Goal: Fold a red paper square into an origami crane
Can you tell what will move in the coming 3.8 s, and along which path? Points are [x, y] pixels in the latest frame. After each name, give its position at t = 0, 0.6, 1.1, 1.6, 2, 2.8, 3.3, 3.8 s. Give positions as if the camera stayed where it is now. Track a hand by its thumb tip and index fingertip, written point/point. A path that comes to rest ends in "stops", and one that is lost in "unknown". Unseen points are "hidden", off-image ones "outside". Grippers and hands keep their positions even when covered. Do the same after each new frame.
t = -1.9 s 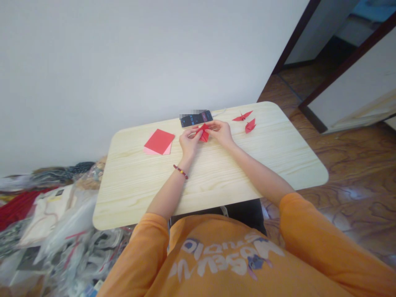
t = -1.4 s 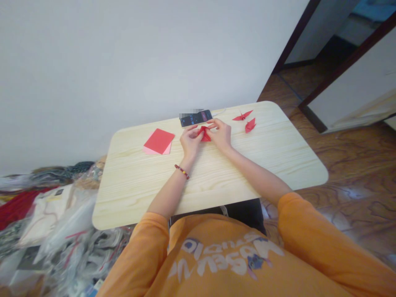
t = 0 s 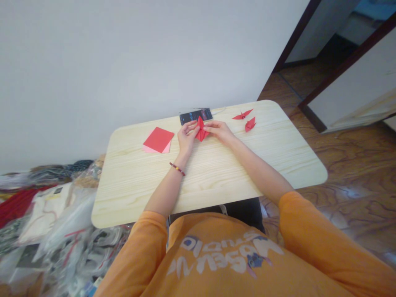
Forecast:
left hand: [201, 127]/[196, 122] [205, 130]/[199, 120] [208, 132]/[200, 121] [208, 133]/[202, 122] [208, 134]/[202, 123] stops
right hand: [204, 129]/[204, 127] [204, 129]/[206, 126] [206, 124]/[210, 123] stops

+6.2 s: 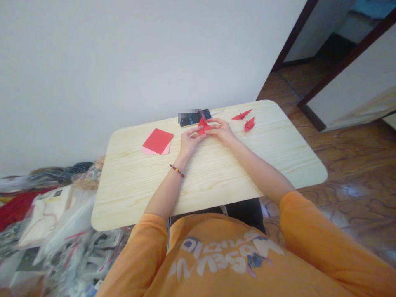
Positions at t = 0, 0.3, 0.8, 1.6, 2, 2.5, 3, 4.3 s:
partly folded red origami paper: [204, 126] [203, 126] [203, 127] [199, 129] [200, 128] [203, 125] [201, 133] [204, 140]
left hand: [208, 135]/[204, 127] [208, 135]/[203, 127] [206, 135]/[202, 127] [205, 133]/[193, 132] [203, 134]/[192, 129] [203, 133]/[195, 124] [203, 131]/[196, 123] [209, 137]/[204, 129]
right hand: [204, 132]/[207, 121] [206, 128]/[210, 119] [208, 124]/[211, 118] [203, 130]/[206, 123] [204, 128]/[209, 121] [207, 126]/[212, 121] [203, 133]/[205, 128] [203, 129]/[205, 130]

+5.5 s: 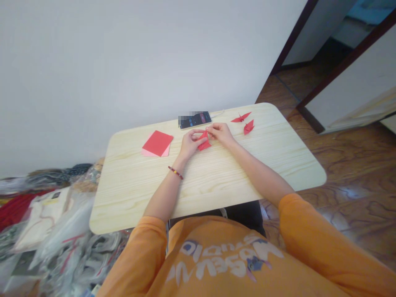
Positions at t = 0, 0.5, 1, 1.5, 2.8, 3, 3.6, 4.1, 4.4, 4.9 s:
partly folded red origami paper: [204, 141] [204, 141] [204, 141] [203, 139] [200, 135] stops
left hand: [209, 139]/[205, 132] [209, 138]/[204, 133] [209, 138]/[202, 133] [208, 135]/[200, 132] [202, 133]/[193, 130] [202, 134]/[195, 130] [199, 132]/[190, 127] [203, 132]/[195, 129] stops
right hand: [203, 127]/[207, 132] [202, 128]/[208, 132] [202, 128]/[207, 133] [202, 131]/[207, 134] [203, 134]/[205, 136] [204, 136]/[205, 136] [202, 131]/[204, 136] [202, 131]/[205, 132] [203, 129]/[206, 131] [200, 136]/[203, 135]

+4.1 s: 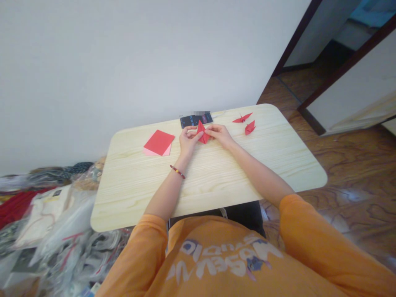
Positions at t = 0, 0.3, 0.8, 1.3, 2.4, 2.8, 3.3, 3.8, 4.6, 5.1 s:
left hand: [204, 132]/[196, 129] [203, 131]/[198, 127] [204, 132]/[198, 128] [197, 129]/[192, 125] [202, 130]/[194, 126] [193, 127]/[187, 126] [197, 129]/[190, 125] [198, 130]/[190, 123] [200, 129]/[199, 127] [208, 137]/[204, 128]
right hand: [204, 131]/[206, 132] [204, 129]/[207, 132] [201, 136]/[204, 135] [200, 140]/[204, 140] [200, 137]/[203, 139] [200, 137]/[204, 139] [206, 131]/[204, 126] [204, 133]/[203, 130] [203, 133]/[202, 130] [205, 130]/[205, 128]

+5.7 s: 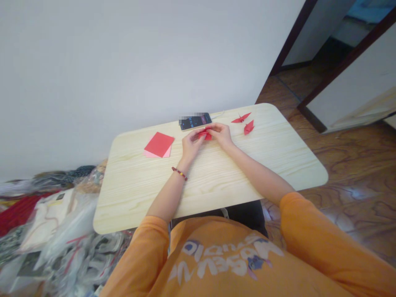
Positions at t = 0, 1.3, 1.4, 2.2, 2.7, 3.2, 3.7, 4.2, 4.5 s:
left hand: [207, 136]/[205, 130] [199, 129]/[199, 129] [199, 130]/[199, 129] [201, 129]/[202, 131] [202, 131]/[200, 129] [202, 131]/[200, 130] stops
right hand: [205, 130]/[206, 129] [204, 127]/[202, 129] [204, 127]/[203, 128] [202, 135]/[206, 132] [201, 136]/[204, 134] [201, 138]/[204, 136] stops

